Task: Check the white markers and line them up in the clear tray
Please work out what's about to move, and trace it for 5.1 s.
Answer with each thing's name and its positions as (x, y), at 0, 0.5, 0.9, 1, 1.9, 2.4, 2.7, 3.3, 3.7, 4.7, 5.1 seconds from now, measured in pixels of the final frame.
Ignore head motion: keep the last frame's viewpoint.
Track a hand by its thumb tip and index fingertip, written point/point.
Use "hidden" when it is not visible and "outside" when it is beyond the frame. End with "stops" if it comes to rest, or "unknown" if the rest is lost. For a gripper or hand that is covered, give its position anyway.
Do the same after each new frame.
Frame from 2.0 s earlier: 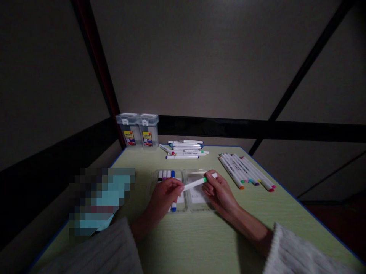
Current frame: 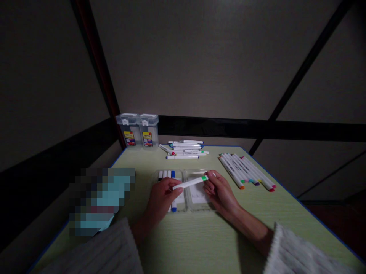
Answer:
white marker with green band: (193, 182) (196, 182) (195, 184) (195, 184) (193, 189) (180, 182) (178, 185) (179, 186) (179, 189) stops
left hand: (182, 189)/(181, 186) (182, 186)/(182, 191) (180, 181)/(183, 188) (181, 181)/(184, 188) (190, 201)/(193, 198) (180, 190)/(180, 193) (179, 192)/(179, 184) (180, 193)/(181, 186) (178, 197)/(178, 184) (178, 197)/(177, 176) (178, 197)/(178, 177)
right hand: (208, 173)/(208, 178) (206, 173)/(209, 179) (206, 175)/(208, 178) (206, 175)/(208, 178) (195, 189)/(196, 184) (193, 191)/(191, 185) (193, 193)/(190, 195) (186, 212)/(177, 191) (185, 215)/(177, 195) stops

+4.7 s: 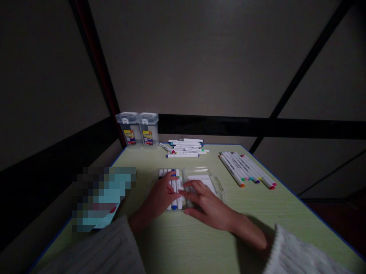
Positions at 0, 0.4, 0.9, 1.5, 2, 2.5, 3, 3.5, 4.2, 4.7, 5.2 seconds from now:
white marker with dark blue ends: (183, 156) (183, 156) (183, 156) (183, 156) (183, 156) (182, 157) (183, 156) (190, 153) (199, 173) (199, 173) (200, 179)
left hand: (178, 195)/(177, 175) (178, 195)/(178, 176) (177, 192)/(177, 179) (170, 173)/(168, 188) (169, 173)/(170, 187) (170, 174)/(170, 188) (171, 174)/(170, 188) (167, 168)/(164, 167) (175, 174)/(176, 181) (175, 175)/(172, 184) (179, 178)/(179, 182)
right hand: (185, 213)/(176, 193) (186, 213)/(177, 193) (186, 213)/(178, 193) (196, 188)/(195, 192) (203, 155)/(200, 156) (197, 159)/(196, 157) (197, 159)/(199, 159) (212, 155)/(215, 162) (217, 166)/(222, 173) (217, 164)/(209, 172) (217, 165)/(213, 182)

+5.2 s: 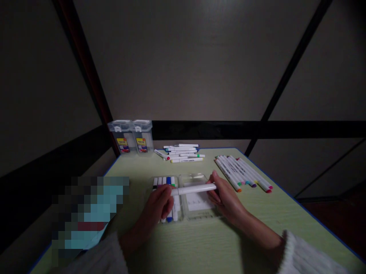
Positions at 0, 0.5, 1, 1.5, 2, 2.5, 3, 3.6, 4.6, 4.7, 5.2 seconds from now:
white marker with dark blue ends: (192, 190) (192, 192) (187, 195) (185, 195) (186, 193) stops
left hand: (174, 187)/(175, 191) (173, 187)/(173, 193) (168, 184)/(171, 202) (166, 185)/(169, 198) (165, 184)/(172, 194) (167, 184)/(176, 195) (170, 186)/(175, 193) (171, 186)/(171, 189) (173, 191)/(166, 181) (173, 191)/(166, 183) (172, 186)/(175, 189)
right hand: (212, 172)/(209, 189) (211, 174)/(208, 189) (209, 177)/(207, 194) (202, 181)/(206, 191) (202, 183)/(205, 187) (203, 183)/(205, 186) (202, 183)/(205, 188) stops

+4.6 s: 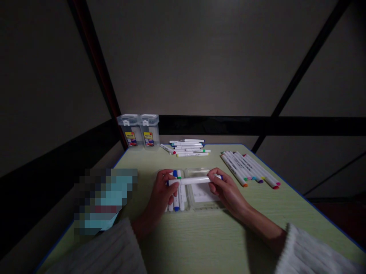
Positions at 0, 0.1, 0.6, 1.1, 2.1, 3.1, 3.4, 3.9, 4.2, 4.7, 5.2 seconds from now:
left hand: (179, 183)/(172, 174) (179, 183)/(173, 175) (179, 178)/(182, 181) (175, 175)/(182, 182) (180, 178)/(178, 178) (176, 175)/(185, 186) (176, 175)/(183, 186) (174, 174)/(181, 182) (174, 174)/(182, 182) (177, 176)/(184, 184) (180, 178)/(185, 184)
right hand: (209, 174)/(211, 179) (209, 173)/(211, 179) (208, 174)/(211, 181) (206, 181)/(211, 180) (208, 176)/(211, 180) (208, 174)/(208, 184) (207, 176)/(209, 183) (206, 179)/(208, 179) (207, 180)/(208, 179) (207, 176)/(209, 180) (208, 177)/(210, 180)

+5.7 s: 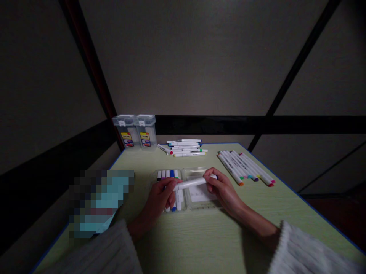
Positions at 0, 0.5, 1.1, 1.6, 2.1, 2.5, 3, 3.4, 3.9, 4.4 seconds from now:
left hand: (178, 180)/(183, 182) (179, 183)/(181, 180) (180, 185)/(181, 178) (180, 190)/(183, 182) (180, 189)/(184, 183) (180, 190)/(184, 184) (181, 192)/(184, 192) (180, 186)/(183, 182) (180, 185)/(184, 184) (180, 181)/(184, 185)

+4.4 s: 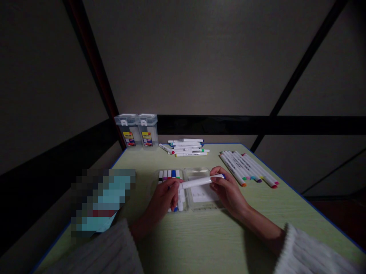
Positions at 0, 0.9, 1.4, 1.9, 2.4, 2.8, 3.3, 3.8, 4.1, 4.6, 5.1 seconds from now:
left hand: (181, 181)/(185, 185) (177, 178)/(178, 182) (177, 180)/(178, 180) (178, 181)/(178, 176) (178, 183)/(178, 179) (180, 186)/(179, 180) (182, 194)/(181, 192) (182, 187)/(179, 184) (177, 179)/(178, 185) (183, 192)/(184, 185) (178, 182)/(178, 189)

